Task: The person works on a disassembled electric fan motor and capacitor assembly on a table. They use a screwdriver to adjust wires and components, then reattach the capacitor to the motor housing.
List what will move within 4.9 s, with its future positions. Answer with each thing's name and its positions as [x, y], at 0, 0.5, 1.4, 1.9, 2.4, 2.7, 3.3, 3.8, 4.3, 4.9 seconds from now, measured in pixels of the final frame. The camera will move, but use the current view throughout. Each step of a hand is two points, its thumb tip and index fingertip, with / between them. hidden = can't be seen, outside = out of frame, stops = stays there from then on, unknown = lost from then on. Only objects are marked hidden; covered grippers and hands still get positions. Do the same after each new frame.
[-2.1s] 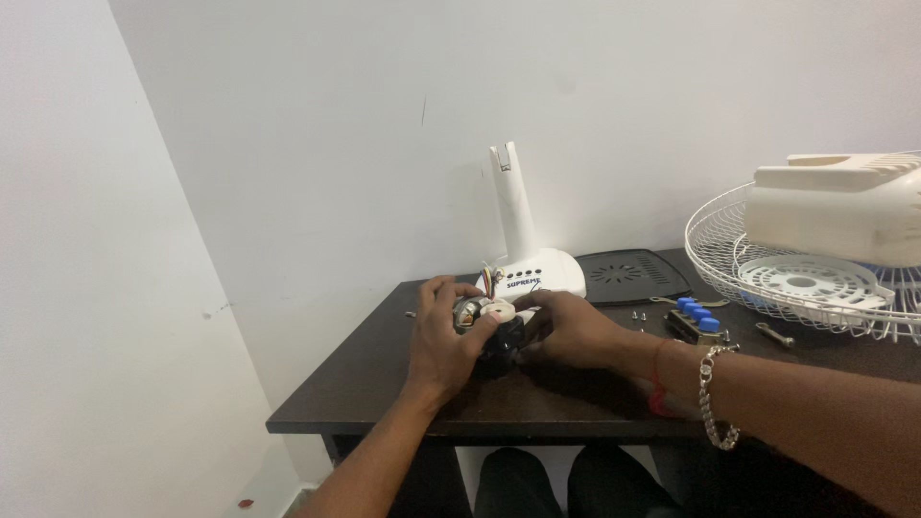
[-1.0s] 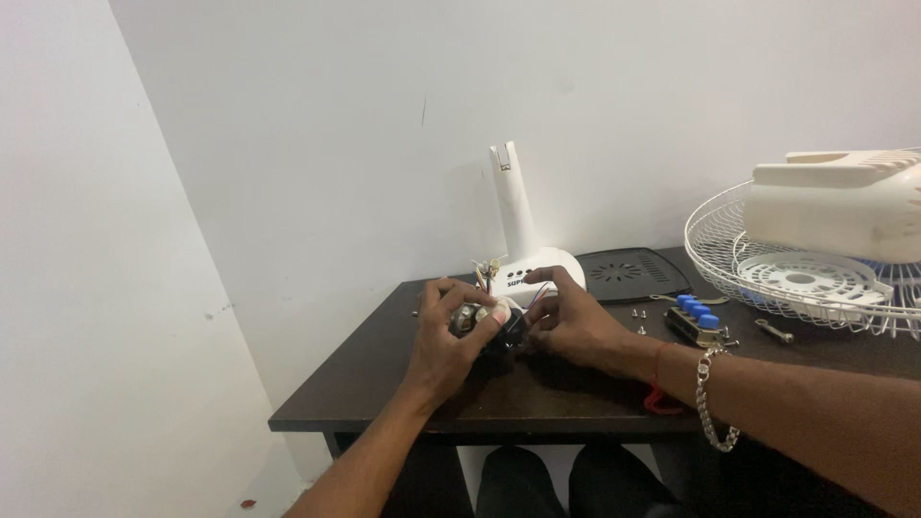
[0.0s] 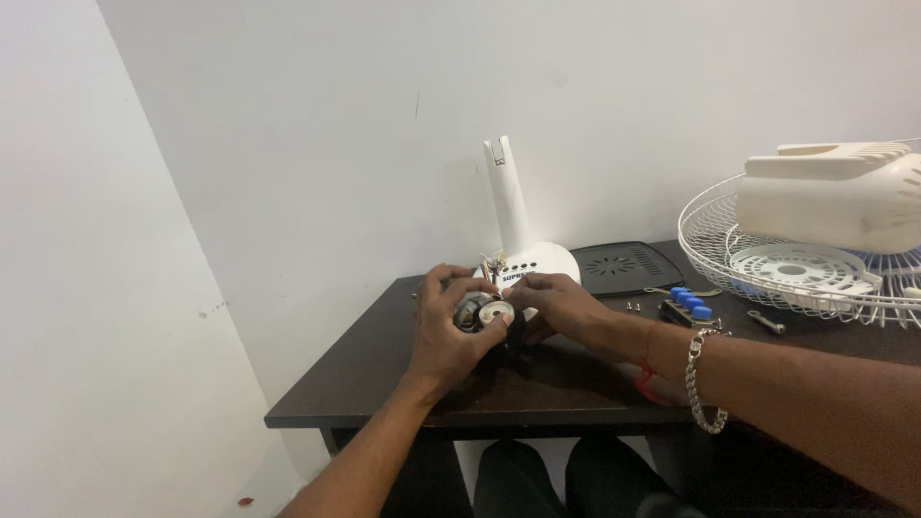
fan motor assembly with white gear: [485, 315] [479, 308] [483, 308] [483, 305] [481, 303] [479, 294] [482, 289] [482, 297] stops
small silver screw: [634, 323] [634, 323] [634, 323] [634, 323] [634, 323] [634, 323] [634, 323] [634, 323] [590, 301] [542, 277]
left hand: [507, 325]/[492, 294] [501, 316]/[431, 288] [507, 332]/[443, 291] [513, 333]/[441, 274] [520, 326]/[442, 277] [514, 318]/[448, 265] [510, 311]/[444, 258] [491, 288]/[439, 278] [481, 284]/[442, 280] [480, 289]/[446, 278]
right hand: [513, 293]/[507, 304] [516, 293]/[513, 303] [515, 283]/[523, 297] [513, 286]/[533, 293] [530, 288]/[545, 284] [526, 291]/[536, 293] [566, 279]/[564, 269] [638, 280]/[620, 274] [625, 315]/[611, 311] [557, 264]/[557, 269]

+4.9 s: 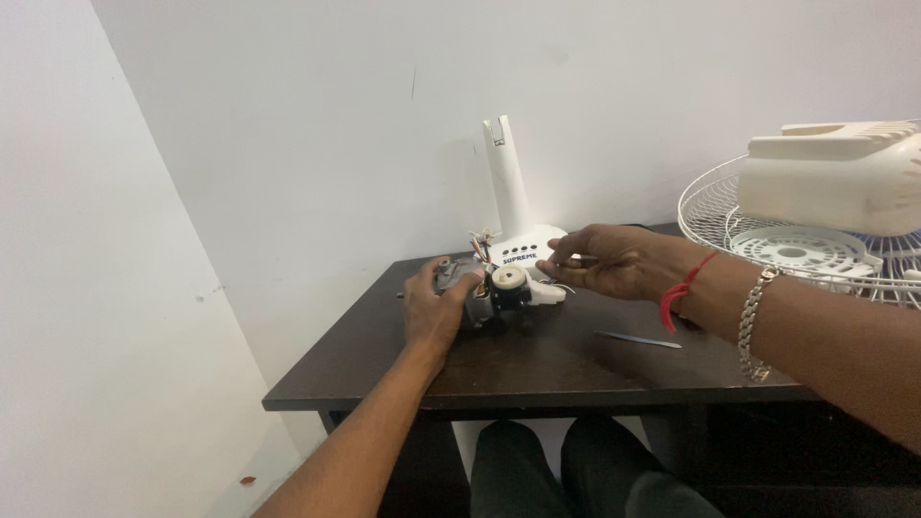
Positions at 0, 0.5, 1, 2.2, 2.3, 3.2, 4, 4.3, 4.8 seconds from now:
fan motor assembly with white gear: [479, 289] [486, 290] [486, 286] [497, 292] [496, 291] [498, 291] [509, 289] [503, 291] [499, 292]
left hand: [479, 275]/[444, 264] [487, 282]/[466, 262] [495, 280]/[457, 248] [526, 301]/[500, 286] [526, 299]/[500, 286] [525, 295]/[504, 282] [538, 311]/[514, 286] [535, 301]/[515, 286] [535, 300]/[511, 289]
right hand: [557, 250]/[557, 255] [529, 270]/[531, 261] [549, 264]/[542, 256] [513, 266]/[528, 283] [515, 267]/[534, 286] [539, 262]/[562, 280] [562, 261]/[563, 251] [539, 262]/[539, 249] [535, 271]/[523, 252]

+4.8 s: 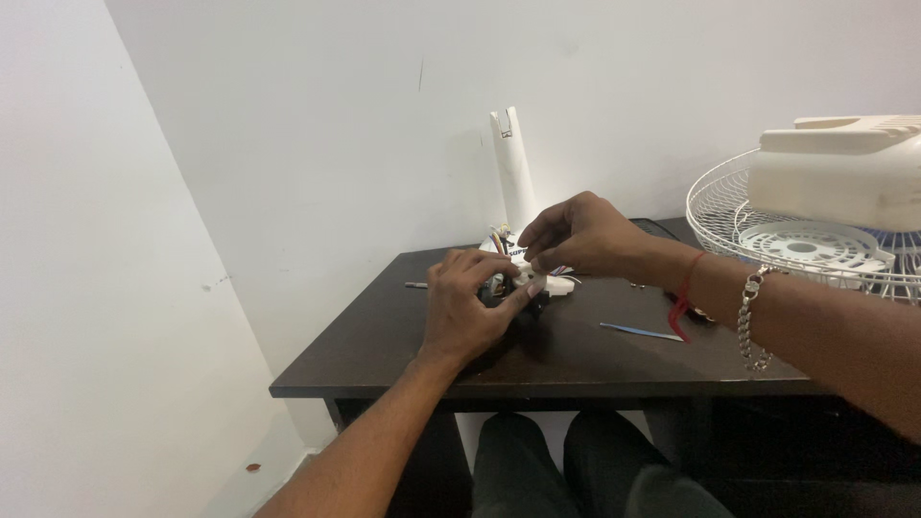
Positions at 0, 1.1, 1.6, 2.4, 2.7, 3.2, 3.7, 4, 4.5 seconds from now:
left hand: [539, 295]/[515, 283] [539, 294]/[494, 260] [528, 291]/[497, 251] [531, 289]/[495, 256] [529, 288]/[496, 250] [534, 290]/[493, 254] [531, 285]/[498, 256] [532, 291]/[499, 257] [532, 294]/[506, 261]
right hand: [539, 266]/[527, 246] [545, 259]/[568, 225] [552, 277]/[578, 240] [550, 276]/[577, 238] [558, 257]/[586, 222] [545, 263]/[581, 233] [543, 255]/[562, 205] [541, 267]/[551, 213] [536, 273]/[539, 216]

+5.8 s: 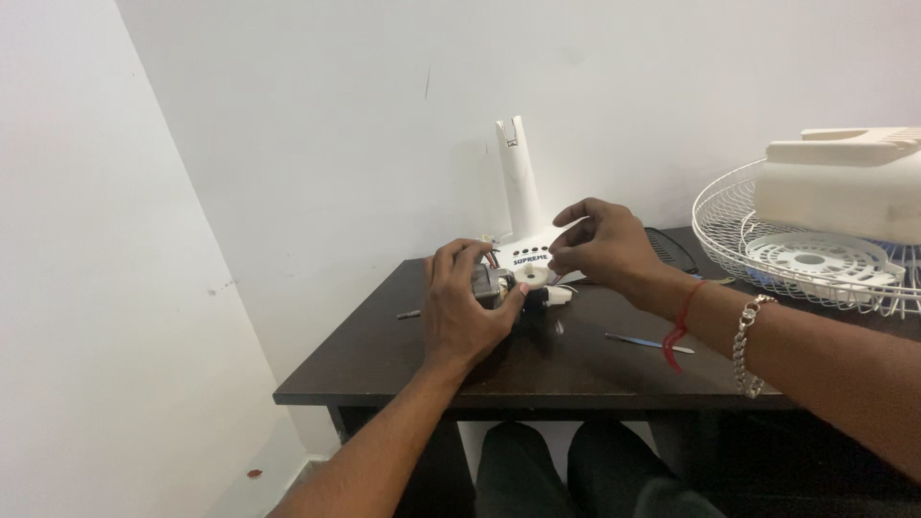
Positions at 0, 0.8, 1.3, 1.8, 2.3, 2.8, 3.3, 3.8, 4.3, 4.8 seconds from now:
fan motor assembly with white gear: [502, 285] [498, 297] [504, 296] [503, 293] [517, 297] stops
small silver screw: [558, 327] [561, 328] hidden hidden hidden hidden hidden hidden [563, 289] hidden
left hand: [523, 292]/[487, 251] [484, 282]/[462, 264] [511, 288]/[469, 274] [531, 307]/[470, 271] [547, 320]/[493, 264] stops
right hand: [558, 259]/[564, 229] [573, 326]/[566, 324] [555, 273]/[554, 260] [554, 277]/[551, 270] [559, 272]/[560, 274] [568, 285]/[582, 253] [568, 283]/[581, 252] [563, 280]/[580, 249] [575, 295]/[570, 283] [565, 297]/[569, 284]

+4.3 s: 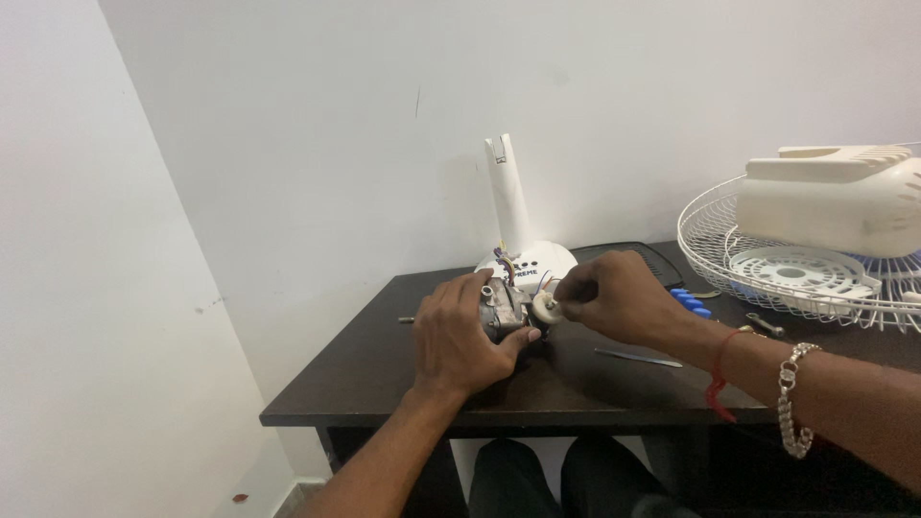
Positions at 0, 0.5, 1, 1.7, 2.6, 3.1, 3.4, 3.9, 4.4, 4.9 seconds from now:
thin blue metal screwdriver: [638, 357] [638, 357] [638, 357] [638, 357] [638, 359] [612, 337] [582, 280] [569, 287] stops
right hand: [565, 309]/[560, 297] [555, 311]/[559, 298] [558, 308]/[556, 299] [559, 310]/[559, 303] [625, 358]/[632, 354] [594, 323]/[592, 321] [585, 275]/[573, 273] [576, 280]/[582, 272] [571, 284]/[581, 274] [567, 289]/[579, 283]

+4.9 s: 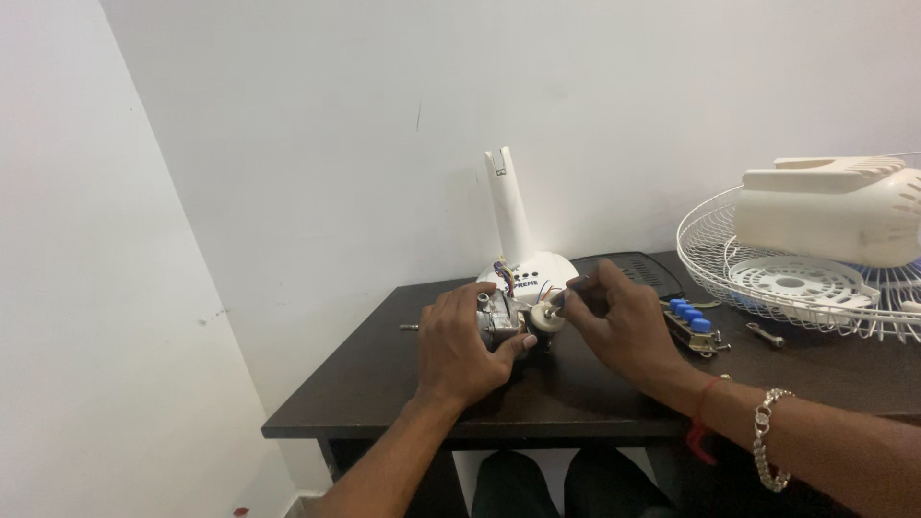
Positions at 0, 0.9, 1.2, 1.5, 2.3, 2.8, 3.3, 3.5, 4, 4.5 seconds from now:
thin blue metal screwdriver: [567, 296] [559, 303] [568, 299] [550, 303] [549, 307] stops
right hand: [566, 299]/[578, 293] [562, 294]/[568, 283] [566, 297]/[581, 295] [554, 290]/[561, 294] [574, 301]/[569, 296] [556, 306]/[554, 306] [555, 309]/[560, 301] [565, 305]/[555, 303] [551, 300]/[538, 300] [553, 295]/[538, 295]

